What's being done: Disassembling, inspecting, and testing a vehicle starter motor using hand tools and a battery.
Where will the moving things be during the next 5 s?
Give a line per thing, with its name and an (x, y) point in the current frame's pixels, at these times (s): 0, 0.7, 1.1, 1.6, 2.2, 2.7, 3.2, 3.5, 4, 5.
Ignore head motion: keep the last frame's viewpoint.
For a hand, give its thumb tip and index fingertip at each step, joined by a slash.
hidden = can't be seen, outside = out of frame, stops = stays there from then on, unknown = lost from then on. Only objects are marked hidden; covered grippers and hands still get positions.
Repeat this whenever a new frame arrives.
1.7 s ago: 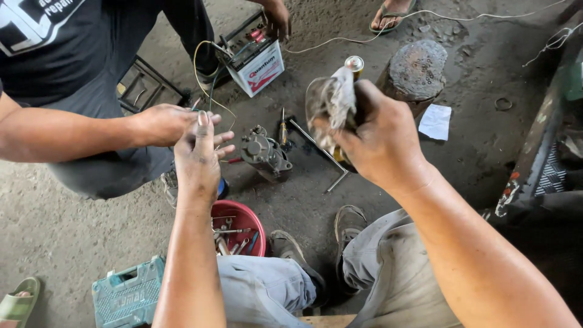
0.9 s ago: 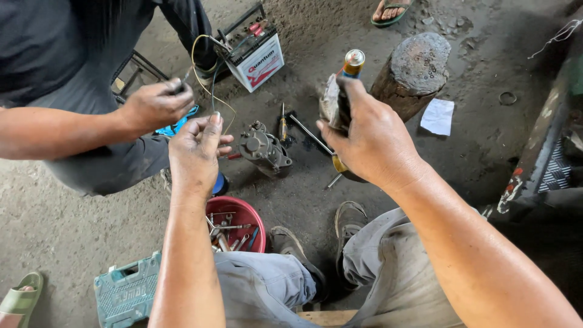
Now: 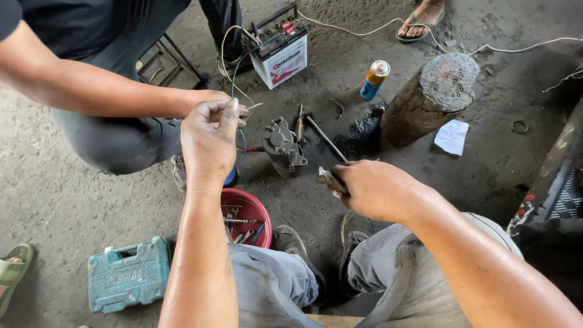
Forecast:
dirty crumpled rag: (332, 180) (322, 214) (315, 216) (326, 216) (319, 231) (317, 228) (314, 231) (317, 228) stops
thin dark green wire: (233, 89) (214, 91) (258, 82) stops
left hand: (235, 103)/(232, 106) (230, 104)/(226, 107) (290, 148)/(264, 143) (294, 134)/(268, 136) (294, 144)/(262, 140) (293, 153)/(263, 147) (286, 156)/(261, 161) (286, 157)/(257, 158) (283, 157)/(258, 163) (281, 157)/(256, 165)
right hand: (345, 195)/(346, 187) (332, 222)/(340, 218) (314, 224)/(333, 220) (332, 234)/(342, 217) (325, 245)/(334, 227) stops

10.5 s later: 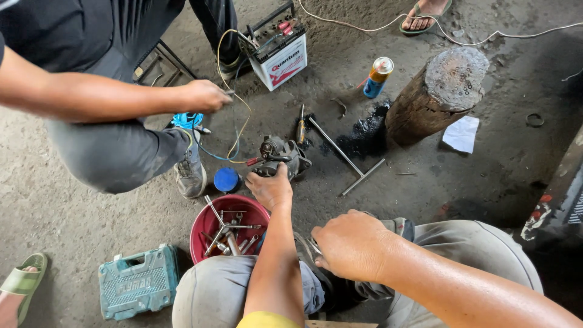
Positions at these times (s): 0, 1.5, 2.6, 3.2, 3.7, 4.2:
dirty crumpled rag: (315, 246) (303, 258) (322, 254) (328, 246) (319, 254) (323, 254)
right hand: (322, 262)/(334, 245) (310, 265)/(313, 249) (332, 256)/(328, 245) (334, 251)/(330, 234) (326, 261)/(325, 246) (334, 258)/(335, 247)

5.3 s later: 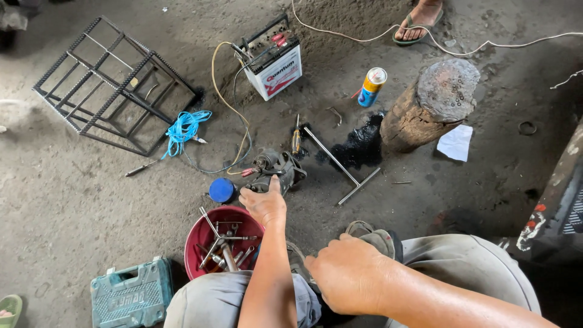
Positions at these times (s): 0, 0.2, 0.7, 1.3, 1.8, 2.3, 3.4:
right hand: (326, 285)/(327, 274) (318, 277)/(326, 273) (322, 280)/(327, 272) (329, 272)/(322, 260) (313, 280)/(322, 264) (327, 282)/(303, 258) (330, 271)/(325, 258)

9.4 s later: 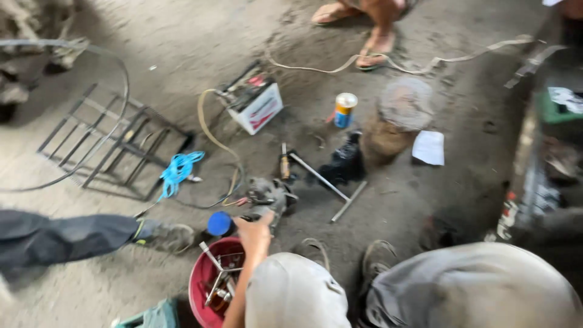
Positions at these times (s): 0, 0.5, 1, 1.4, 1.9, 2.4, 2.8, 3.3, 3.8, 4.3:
grey metal starter motor: (267, 199) (268, 205) (270, 217) (271, 217) (270, 216) (265, 204) stops
left hand: (271, 211)/(251, 215) (270, 233)/(252, 228) (274, 254)/(256, 236) (275, 252)/(257, 236) (274, 250)/(257, 235) (265, 235)/(255, 227) (261, 228)/(252, 221) (263, 224)/(248, 220) stops

